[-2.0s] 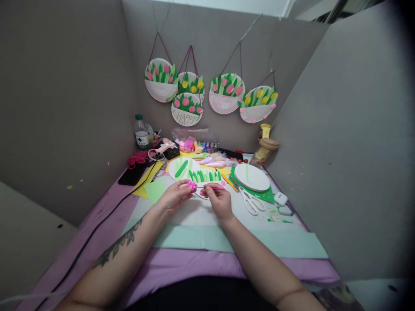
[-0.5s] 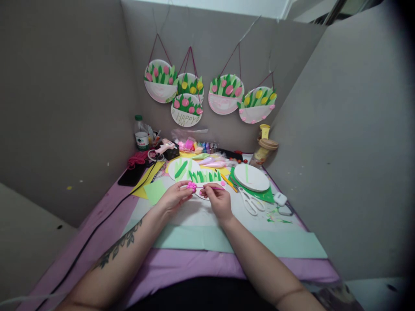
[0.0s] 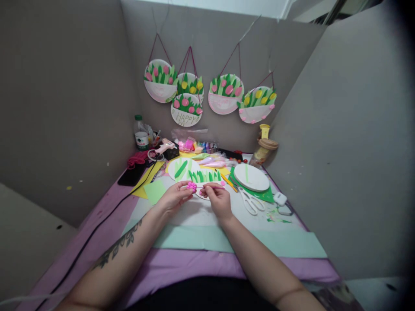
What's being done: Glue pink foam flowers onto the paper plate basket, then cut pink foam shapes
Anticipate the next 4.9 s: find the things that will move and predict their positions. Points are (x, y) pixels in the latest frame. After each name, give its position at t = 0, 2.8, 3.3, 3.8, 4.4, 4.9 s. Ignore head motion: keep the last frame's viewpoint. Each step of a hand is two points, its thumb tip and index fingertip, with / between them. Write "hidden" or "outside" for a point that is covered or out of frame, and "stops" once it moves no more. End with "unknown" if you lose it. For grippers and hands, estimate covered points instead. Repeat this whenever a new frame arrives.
magenta plastic sculpting knife: hidden hidden hidden (195, 198) (203, 188) (203, 187)
left hand: (195, 191)/(192, 183) (189, 188)/(190, 180) (190, 187)/(190, 180) (186, 181)/(188, 180) (192, 188)/(190, 184) (193, 188)/(189, 183)

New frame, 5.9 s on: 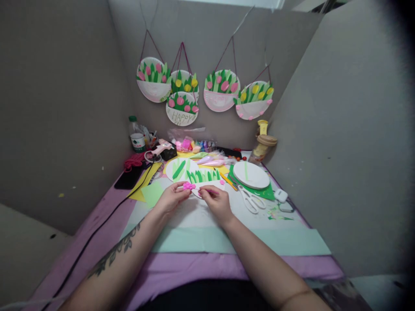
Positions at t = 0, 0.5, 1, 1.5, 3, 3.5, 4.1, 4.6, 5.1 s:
pink foam flower: (187, 186) (187, 186) (187, 186) (189, 186) (189, 186) (189, 186) (189, 187) (189, 186) (179, 180)
magenta plastic sculpting knife: (201, 188) (201, 188) (201, 188) (207, 186) (202, 188) (202, 189) (202, 188) (211, 183) (194, 194)
left hand: (192, 191)/(187, 183) (191, 190)/(187, 183) (192, 190)/(189, 185) (192, 191)/(190, 185) (193, 192)/(192, 187) (193, 192)/(192, 188) (193, 191)/(191, 188) (178, 179)/(184, 185) (178, 180)/(179, 179)
right hand: (202, 191)/(199, 190) (201, 191)/(199, 189) (202, 191)/(199, 189) (209, 188)/(207, 185) (204, 189)/(202, 189) (204, 189)/(201, 189) (204, 187)/(202, 188) (214, 182)/(213, 182) (197, 195)/(194, 193)

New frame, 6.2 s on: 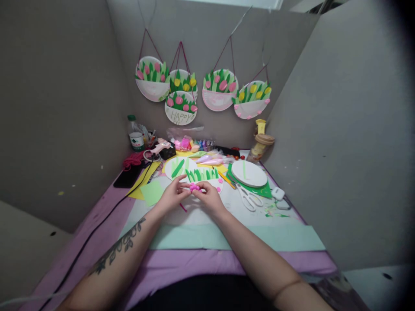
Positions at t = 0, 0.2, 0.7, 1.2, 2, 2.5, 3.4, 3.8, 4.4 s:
left hand: (192, 192)/(188, 176) (193, 195)/(191, 182) (194, 191)/(192, 191) (193, 188)/(190, 191) (194, 191)/(191, 193) (194, 193)/(193, 193) (194, 192)/(192, 188) stops

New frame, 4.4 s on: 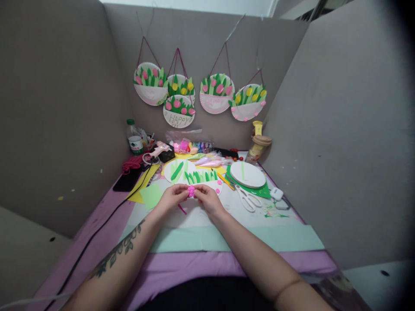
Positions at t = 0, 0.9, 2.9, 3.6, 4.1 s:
pink foam flower: (191, 190) (191, 189) (229, 176) (232, 174) (233, 174)
pale pink hot glue gun: (160, 149) (160, 149) hidden (205, 171) (204, 171)
right hand: (193, 190)/(192, 189) (192, 192)/(193, 186) (229, 177)/(227, 175) (233, 174)/(232, 173) (234, 174)/(233, 173)

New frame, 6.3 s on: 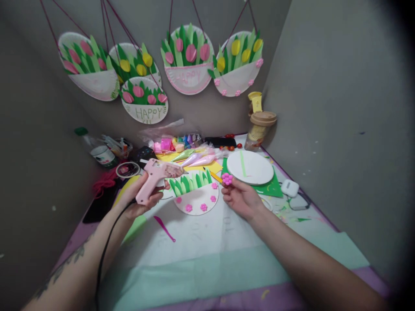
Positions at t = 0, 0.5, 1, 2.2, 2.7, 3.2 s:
pink foam flower: (228, 180) (226, 180) (225, 179) (198, 196) (198, 196) (194, 197)
pale pink hot glue gun: (154, 176) (124, 145) (140, 153) (132, 157) stops
left hand: (150, 173)/(162, 178) (126, 154)/(123, 150) (142, 157)/(137, 154) (166, 183)/(169, 184) (169, 185)/(171, 186) (169, 186)/(172, 186)
right hand: (229, 178)/(228, 178) (228, 180)/(226, 179) (227, 179)/(226, 178) (200, 199)/(196, 193) (200, 201)/(196, 193) (196, 197)/(191, 197)

